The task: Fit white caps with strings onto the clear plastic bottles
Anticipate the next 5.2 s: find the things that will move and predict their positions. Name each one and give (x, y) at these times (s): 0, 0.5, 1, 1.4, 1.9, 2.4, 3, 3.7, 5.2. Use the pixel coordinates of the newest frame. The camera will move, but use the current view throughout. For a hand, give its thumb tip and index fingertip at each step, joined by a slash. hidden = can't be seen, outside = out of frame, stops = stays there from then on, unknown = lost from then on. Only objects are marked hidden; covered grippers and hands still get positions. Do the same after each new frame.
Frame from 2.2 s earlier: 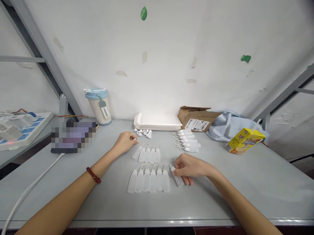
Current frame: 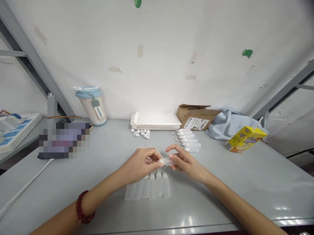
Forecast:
clear plastic bottle with string: (168, 161) (167, 159) (168, 159) (168, 161) (169, 159) (167, 159) (168, 159) (169, 157) (181, 140)
left hand: (163, 163)/(162, 165) (164, 156)/(160, 169) (163, 163)/(163, 163) (166, 157)/(163, 169) (164, 157)/(158, 168) (168, 160)/(164, 168) (165, 157)/(157, 170) (165, 154)/(162, 171) (133, 139)/(140, 139)
right hand: (170, 154)/(167, 154) (170, 152)/(167, 153) (171, 151)/(168, 152) (169, 154)/(167, 153) (166, 161)/(165, 157) (170, 155)/(168, 161) (169, 159)/(165, 159) (172, 151)/(171, 161) (180, 140)/(178, 137)

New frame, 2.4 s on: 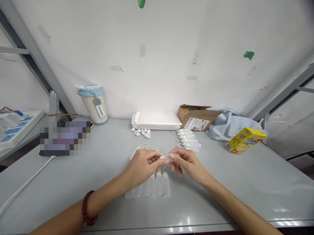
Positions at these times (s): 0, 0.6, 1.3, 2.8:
clear plastic bottle with string: (168, 159) (169, 158) (169, 157) (181, 140)
left hand: (168, 160)/(164, 168) (166, 156)/(157, 169) (165, 153)/(162, 170) (134, 139)/(141, 138)
right hand: (170, 154)/(168, 161) (169, 158)/(166, 158) (172, 151)/(171, 161) (180, 140)/(178, 137)

